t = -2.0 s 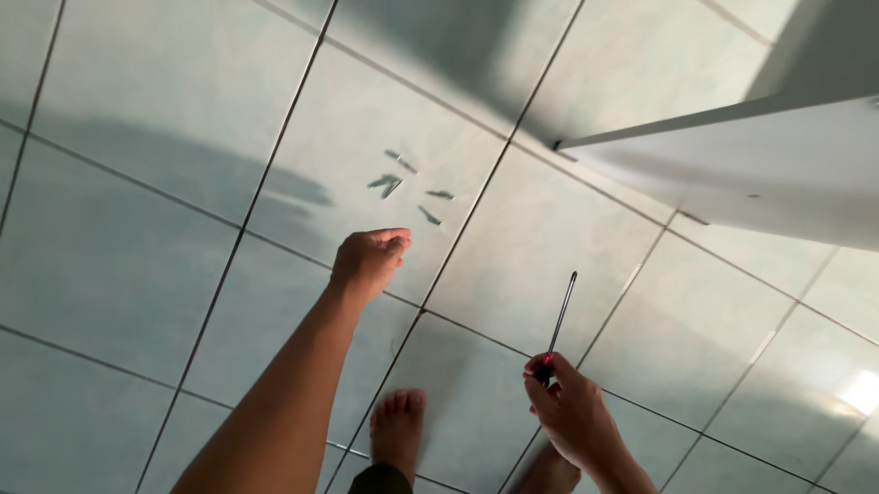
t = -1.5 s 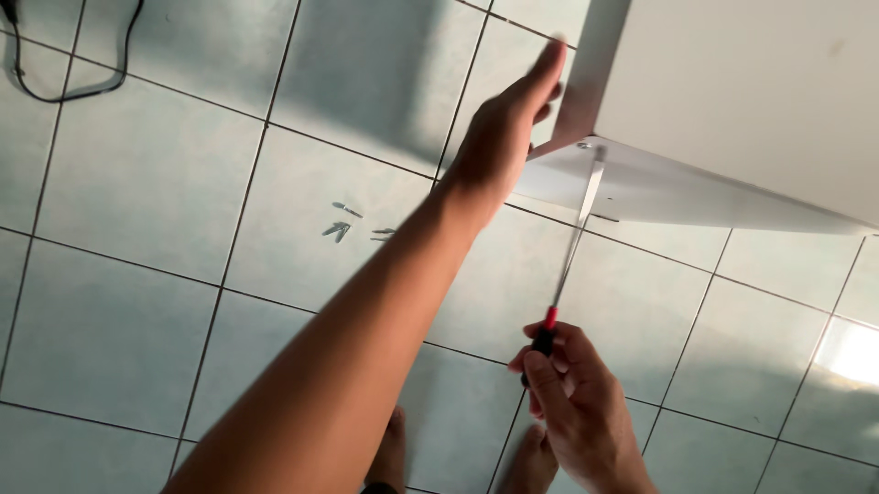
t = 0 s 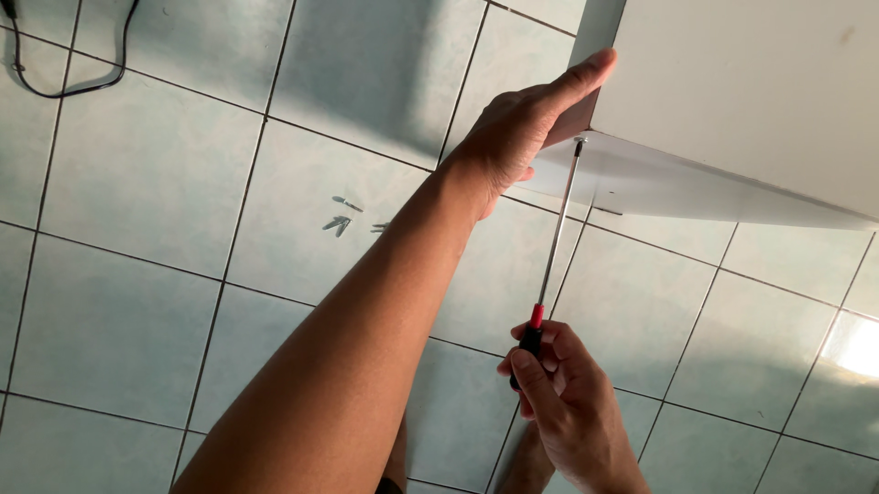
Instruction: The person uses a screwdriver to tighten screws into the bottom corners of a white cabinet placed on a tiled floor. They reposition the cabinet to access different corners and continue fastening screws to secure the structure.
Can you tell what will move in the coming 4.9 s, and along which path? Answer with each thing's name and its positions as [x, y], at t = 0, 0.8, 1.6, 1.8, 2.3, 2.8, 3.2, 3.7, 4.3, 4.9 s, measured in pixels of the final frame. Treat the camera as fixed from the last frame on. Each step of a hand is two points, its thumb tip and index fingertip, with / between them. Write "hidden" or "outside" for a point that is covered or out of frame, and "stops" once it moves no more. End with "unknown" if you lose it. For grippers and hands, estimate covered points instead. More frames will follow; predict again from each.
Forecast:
screwdriver with black and red handle: [544, 287] [563, 293] [565, 287] [552, 295] [557, 286] [555, 285] [551, 280] [540, 278] [547, 281] [538, 285]
left hand: [599, 73]/[587, 84] [584, 77]/[581, 89] [591, 79]/[576, 95] [592, 86]/[536, 98] [568, 181]/[559, 187] [574, 184]/[561, 190] [572, 177]/[564, 187] [572, 173]/[565, 180] [572, 170]/[567, 183] [565, 172]/[572, 183]
right hand: [519, 354]/[514, 336] [565, 329]/[534, 361] [558, 315]/[526, 318] [557, 324]/[518, 332] [560, 317]/[515, 309] [560, 316]/[514, 310] [557, 312]/[511, 299] [514, 362]/[506, 351] [507, 364]/[525, 357] [503, 365]/[513, 360]

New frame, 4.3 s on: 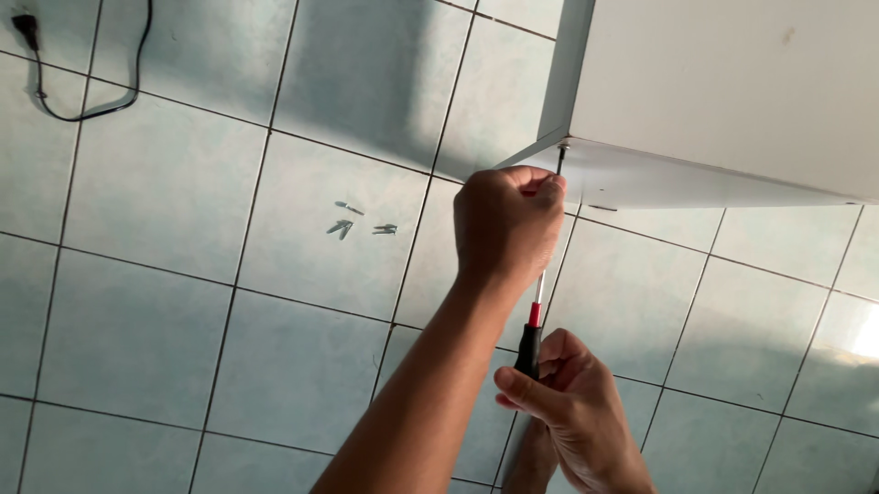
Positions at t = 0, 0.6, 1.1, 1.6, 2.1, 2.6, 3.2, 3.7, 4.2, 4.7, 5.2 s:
screwdriver with black and red handle: [540, 285] [531, 289] [531, 293] [524, 296] [523, 296] [522, 293] [523, 299] [515, 351] [522, 307] [519, 297] [523, 290]
small silver screw: [563, 147] [559, 147] [553, 152] [554, 158] [553, 155] [550, 152] [549, 149] [545, 147] [548, 146] [540, 152] [541, 136]
left hand: [558, 179]/[555, 190] [552, 181]/[559, 190] [542, 183]/[563, 197] [540, 179]/[565, 194] [538, 176]/[566, 193] [535, 168]/[562, 187] [552, 162]/[534, 152] [551, 148]/[542, 156] [539, 146]/[559, 156] [532, 155]/[556, 163] [549, 142]/[550, 155]
right hand: [504, 367]/[522, 360] [500, 369]/[511, 362] [494, 380]/[509, 365] [510, 395]/[495, 371] [487, 397]/[486, 392] [498, 390]/[492, 372] [494, 393]/[490, 382] [496, 398]/[484, 374] [491, 398]/[486, 381] [512, 399]/[491, 388] [510, 378]/[476, 363]

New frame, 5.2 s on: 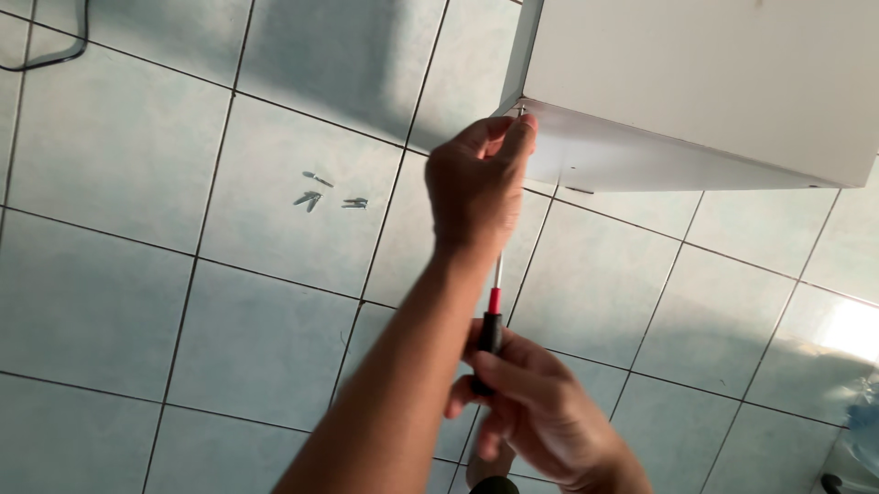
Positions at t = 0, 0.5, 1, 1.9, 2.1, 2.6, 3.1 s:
screwdriver with black and red handle: [499, 268] [493, 270] [472, 270] [479, 275] [481, 279] stops
small silver screw: [522, 110] [503, 108] [515, 117] [513, 120] [514, 125] [516, 123] [515, 118]
left hand: [529, 116]/[530, 131] [496, 107]/[515, 133] [519, 121]/[521, 136] [510, 131]/[526, 141] [503, 139]/[529, 144] [520, 131]/[533, 140] [514, 124]/[519, 144]
right hand: [482, 355]/[450, 340] [482, 397]/[466, 368] [445, 359]/[436, 354] [465, 384]/[448, 378] [461, 394]/[454, 370] [467, 389]/[458, 366] [477, 377]/[452, 360]

